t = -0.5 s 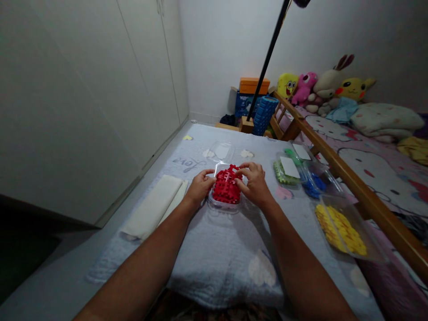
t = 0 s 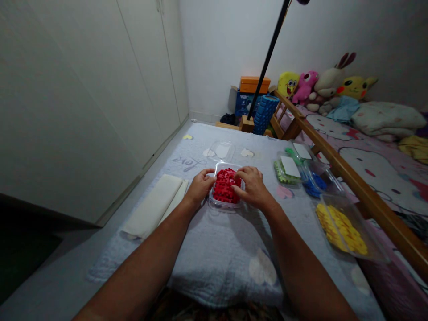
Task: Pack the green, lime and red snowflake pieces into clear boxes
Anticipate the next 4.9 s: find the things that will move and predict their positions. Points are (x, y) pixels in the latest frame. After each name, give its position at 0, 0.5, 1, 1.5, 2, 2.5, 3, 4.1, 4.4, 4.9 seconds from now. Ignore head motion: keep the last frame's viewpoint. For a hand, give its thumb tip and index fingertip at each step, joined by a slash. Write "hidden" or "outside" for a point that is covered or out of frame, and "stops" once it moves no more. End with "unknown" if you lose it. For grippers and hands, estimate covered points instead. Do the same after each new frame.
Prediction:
clear lid with white label: (223, 149) (223, 149) (223, 149) (223, 149) (223, 149) (223, 149) (223, 149) (223, 149) (221, 150) (232, 147)
right hand: (233, 187)/(232, 183) (235, 193)/(235, 193) (234, 190)/(233, 183) (233, 194)/(233, 188) (231, 195)/(229, 183) (234, 190)/(230, 183) (234, 180)/(233, 169) (237, 163)/(234, 162) (230, 166)/(228, 164) (240, 152)/(239, 152)

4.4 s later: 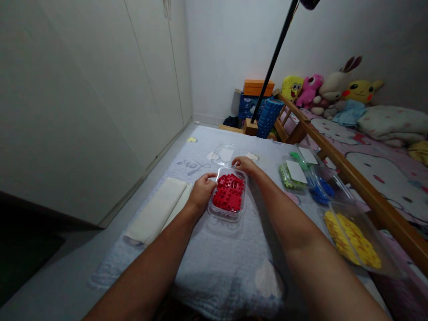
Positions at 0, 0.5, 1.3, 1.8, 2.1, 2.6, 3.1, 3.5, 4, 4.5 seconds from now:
clear plastic box of red pieces: (228, 194) (228, 194) (235, 197) stops
clear lid with white label: (226, 154) (238, 152) (290, 175) (246, 194) (247, 192) (247, 183) (242, 187) (242, 189) (244, 195) (240, 195)
left hand: (218, 184)/(218, 177) (219, 184)/(219, 177) (227, 187)/(224, 179) (226, 180)/(226, 181) (226, 179)/(226, 182) (219, 173)/(223, 181) (225, 184)/(221, 179) (223, 179)/(221, 180) (222, 178)/(219, 177) (228, 185)/(222, 181)
right hand: (235, 169)/(232, 168) (245, 157)/(244, 157) (295, 165)/(301, 162) (268, 178)/(273, 177) (270, 177)/(273, 174) (269, 182)/(273, 175) (263, 186)/(266, 183) (262, 180)/(265, 180) (266, 197)/(262, 188) (253, 204)/(256, 189)

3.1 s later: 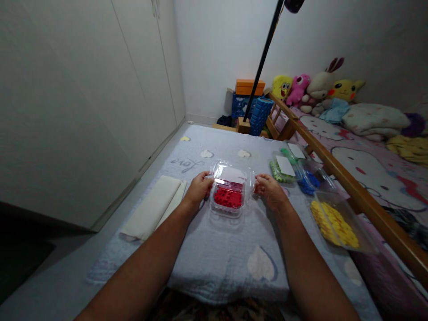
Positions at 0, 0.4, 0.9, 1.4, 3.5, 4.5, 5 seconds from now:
right hand: (254, 179)/(257, 177) (253, 174)/(256, 174) (257, 189)/(253, 182) (245, 197)/(247, 184) (245, 188)/(244, 183) unknown

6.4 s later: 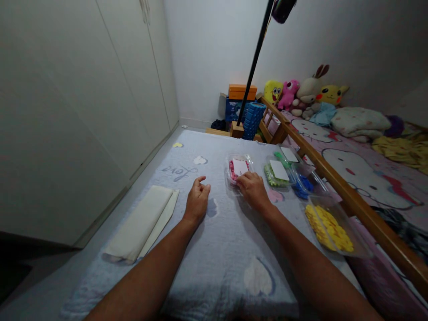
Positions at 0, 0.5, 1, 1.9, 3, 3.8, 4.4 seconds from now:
clear plastic box of red pieces: (239, 172) (249, 158) (251, 152) (262, 147) stops
clear lid with white label: (240, 167) (249, 152) (252, 146) (263, 141) stops
right hand: (237, 183)/(236, 183) (246, 164)/(244, 161) (245, 160)/(242, 158) (254, 153)/(254, 151) (256, 154)/(258, 149) stops

